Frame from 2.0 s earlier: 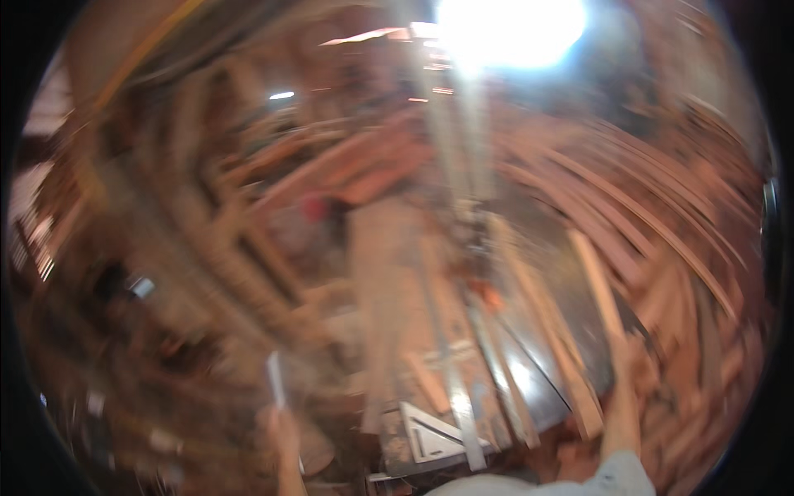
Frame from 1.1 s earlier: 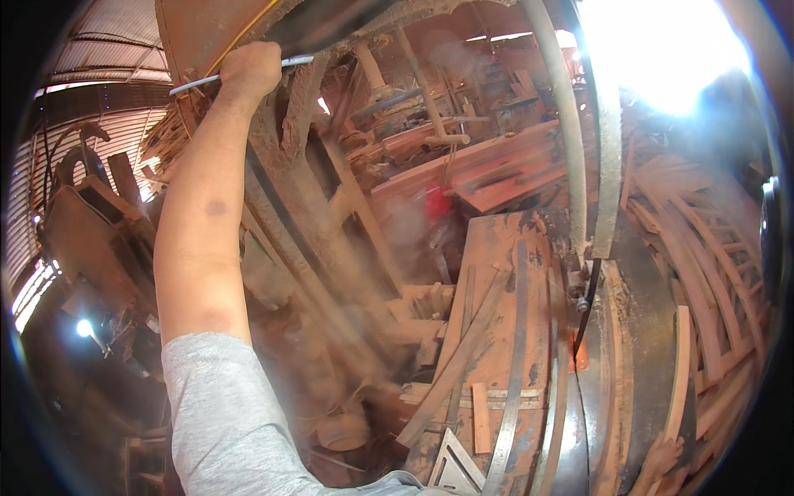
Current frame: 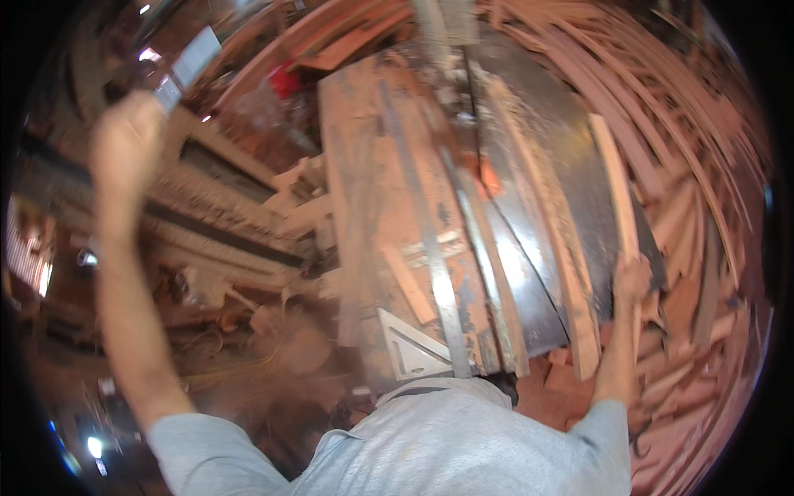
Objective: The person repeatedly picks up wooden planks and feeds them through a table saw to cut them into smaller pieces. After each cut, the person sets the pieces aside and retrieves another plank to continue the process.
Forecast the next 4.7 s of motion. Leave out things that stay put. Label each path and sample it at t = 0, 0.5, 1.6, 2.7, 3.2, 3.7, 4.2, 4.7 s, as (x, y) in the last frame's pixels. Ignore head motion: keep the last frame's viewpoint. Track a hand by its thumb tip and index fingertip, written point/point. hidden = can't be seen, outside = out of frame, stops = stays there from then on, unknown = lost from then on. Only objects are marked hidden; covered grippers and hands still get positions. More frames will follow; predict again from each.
short steel ruler: (176, 82) (347, 249) (353, 267) stops
smooth curved wooden slat: (627, 236) (622, 235) (630, 262) (593, 182) stops
rough bark-edged plank: (552, 217) (552, 217) (565, 299) (534, 322) (540, 356) (533, 359) (530, 350) (528, 345)
left hand: (153, 103)/(153, 111) (388, 277)/(384, 261) (578, 418)/(548, 397) (541, 479)/(532, 473) (544, 487)/(533, 483) (546, 471)/(546, 469) (545, 463)/(545, 460) (542, 458)/(543, 454)
right hand: (622, 252)/(633, 258) (611, 255)/(620, 254) (552, 338)/(549, 333) (593, 225)/(598, 213) (557, 291)/(555, 278) (518, 277)/(517, 256) (513, 263)/(511, 242) (509, 254)/(507, 236)

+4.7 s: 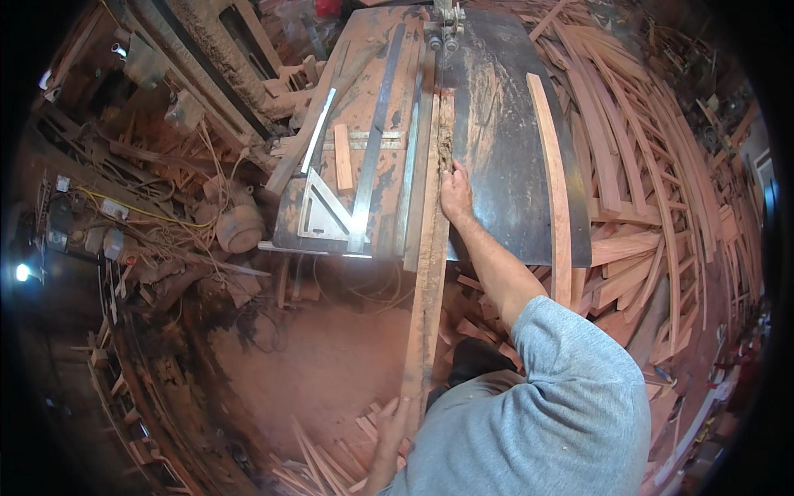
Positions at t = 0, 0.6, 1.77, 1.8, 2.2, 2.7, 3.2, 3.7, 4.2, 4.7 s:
rough bark-edged plank: (431, 254) (432, 248) (435, 210) (435, 210) (435, 195) (437, 179) (434, 170) (437, 153) (441, 128) (438, 117)
left hand: (405, 399)/(409, 398) (398, 387)/(400, 381) (393, 340)/(398, 336) (393, 338)/(397, 334) (387, 319)/(396, 316) (380, 283)/(381, 281) (413, 314)/(416, 273) (419, 290)/(416, 257) (423, 231)/(421, 195) (424, 207)/(421, 172)
right hand: (447, 171)/(453, 161) (448, 159)/(455, 148) (452, 124)/(454, 118) (452, 123)/(454, 117) (451, 162)/(456, 155) (453, 147)/(454, 139) (450, 142)/(451, 135) (451, 151)/(452, 143) (452, 110)/(453, 104) (450, 95)/(452, 92)

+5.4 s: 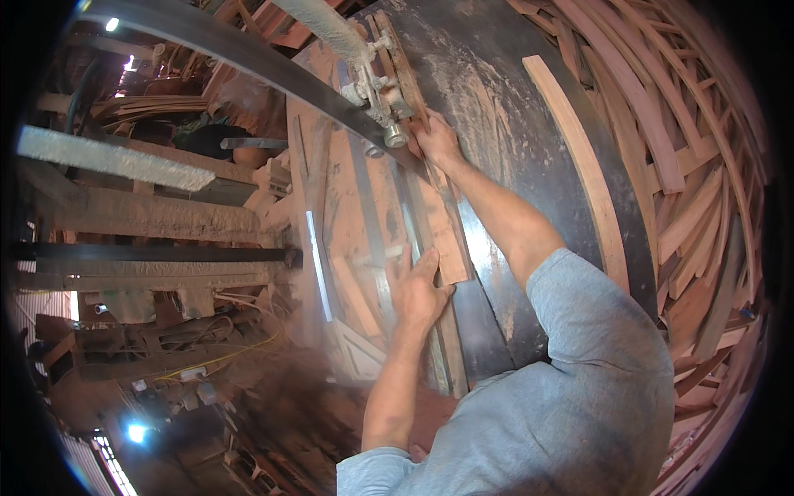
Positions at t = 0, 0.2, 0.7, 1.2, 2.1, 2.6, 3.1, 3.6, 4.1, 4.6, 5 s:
rough bark-edged plank: (428, 167) (427, 161) (417, 139) (412, 119) (404, 78) (513, 183) (538, 193) (555, 204) (530, 209) (552, 212) (594, 226)
split bark-edged wood strip: hidden hidden hidden hidden hidden (492, 193) (497, 262) (498, 307) (491, 307) (499, 306) (539, 301)
left hand: (450, 287)/(433, 251) (448, 280)/(429, 241) (443, 256)/(421, 219) (433, 230)/(416, 195) (399, 228)/(389, 214) (537, 322)/(504, 286) (511, 336)/(504, 307) (502, 364)/(513, 357) (509, 376)/(506, 356) (521, 382)/(506, 363) (551, 357)/(519, 326)
right hand: (416, 123)/(422, 110) (403, 127)/(413, 107) (396, 123)/(402, 103) (392, 102)/(400, 86) (384, 66)/(392, 50) (494, 198)/(510, 169) (535, 169)/(538, 169) (555, 181)/(541, 187) (522, 194)/(535, 186) (558, 185)/(536, 192) (609, 181)/(580, 202)

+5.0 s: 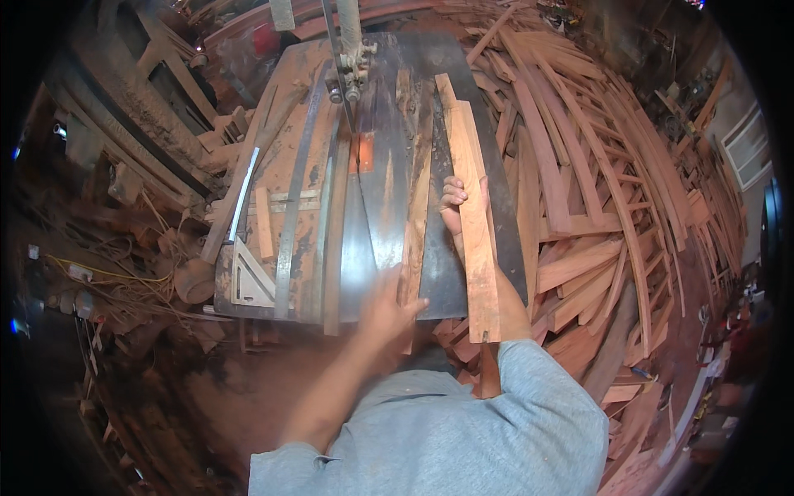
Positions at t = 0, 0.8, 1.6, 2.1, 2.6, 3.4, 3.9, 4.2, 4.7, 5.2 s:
rough bark-edged plank: (471, 205) (397, 227) (358, 342) (354, 324) (353, 316) (351, 303) (352, 290) (351, 277) (353, 255) (350, 259)
left hand: (422, 300)/(396, 268) (376, 343)/(381, 335) (362, 484)/(366, 481) (350, 447)/(353, 440) (351, 439)/(354, 433) (347, 423)/(350, 417) (347, 405)/(352, 408) (347, 388)/(352, 386) (347, 360)/(350, 361) (346, 400)/(342, 374)
right hand: (489, 175)/(462, 182) (415, 219)/(421, 221) (365, 270)/(378, 259) (365, 226)/(373, 218) (365, 217)/(372, 209) (368, 238)/(372, 228) (367, 264)/(372, 252) (367, 250)/(371, 234) (366, 220)/(370, 207) (365, 272)/(365, 258)

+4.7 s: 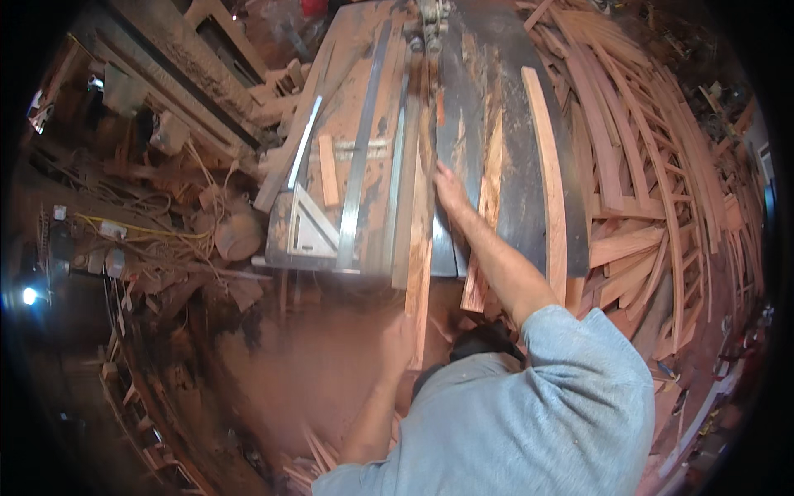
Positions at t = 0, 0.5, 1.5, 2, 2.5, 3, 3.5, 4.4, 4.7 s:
rough bark-edged plank: (422, 208) (422, 210) (423, 182) (425, 170) (426, 152) (427, 128) (429, 109) (428, 89) (424, 83)
left hand: (409, 318)/(410, 320) (405, 361)/(404, 332) (407, 316)/(409, 284) (409, 285)/(414, 258) (410, 258)/(416, 227) (416, 232)/(415, 196) (417, 201)/(415, 165) (416, 155)/(416, 128) (416, 147)/(415, 115)
right hand: (436, 174)/(437, 162) (437, 225)/(434, 212) (442, 175)/(433, 172) (450, 154)/(438, 153) (450, 130)/(443, 131) (450, 109)/(440, 111) (442, 90)/(435, 91) (411, 78)/(421, 70) (411, 69)/(417, 63)

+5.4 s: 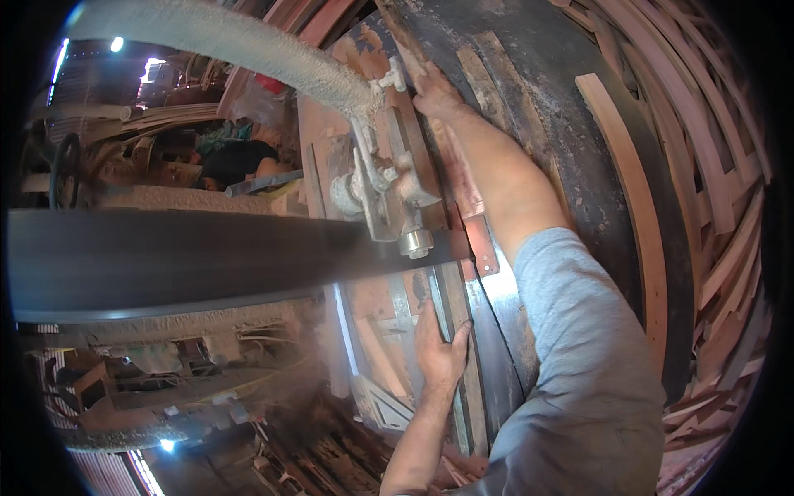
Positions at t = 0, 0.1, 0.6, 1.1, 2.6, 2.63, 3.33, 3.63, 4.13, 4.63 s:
rough bark-edged plank: (434, 118) (455, 119) (520, 251) (525, 360) (446, 338) (446, 337) (468, 247) (381, 267) (388, 389) (383, 436)
split bark-edged wood strip: (527, 149) (527, 149) (527, 149) (553, 411) hidden hidden hidden hidden hidden hidden
thin wooden offcut: hidden hidden (491, 215) (500, 283) stops
short bark-edged wood piece: hidden hidden hidden hidden hidden hidden hidden (573, 180) (644, 189) (388, 427)
left hand: (466, 325)/(426, 301) (469, 322)/(428, 298) (525, 373)/(523, 345) (531, 430)/(532, 418) (373, 368)/(363, 352) (375, 366)/(366, 349) (414, 279)/(405, 255) (394, 270)/(382, 248) (360, 377)/(378, 365) (358, 440)/(366, 408)
right hand: (417, 96)/(418, 76) (435, 102)/(434, 80) (520, 213)/(518, 201) (561, 377)/(569, 361) (557, 314)/(574, 300) (565, 309)/(582, 296) (547, 233)/(551, 201) (559, 203)/(568, 175) (650, 202)/(647, 172) (382, 435)/(391, 419)

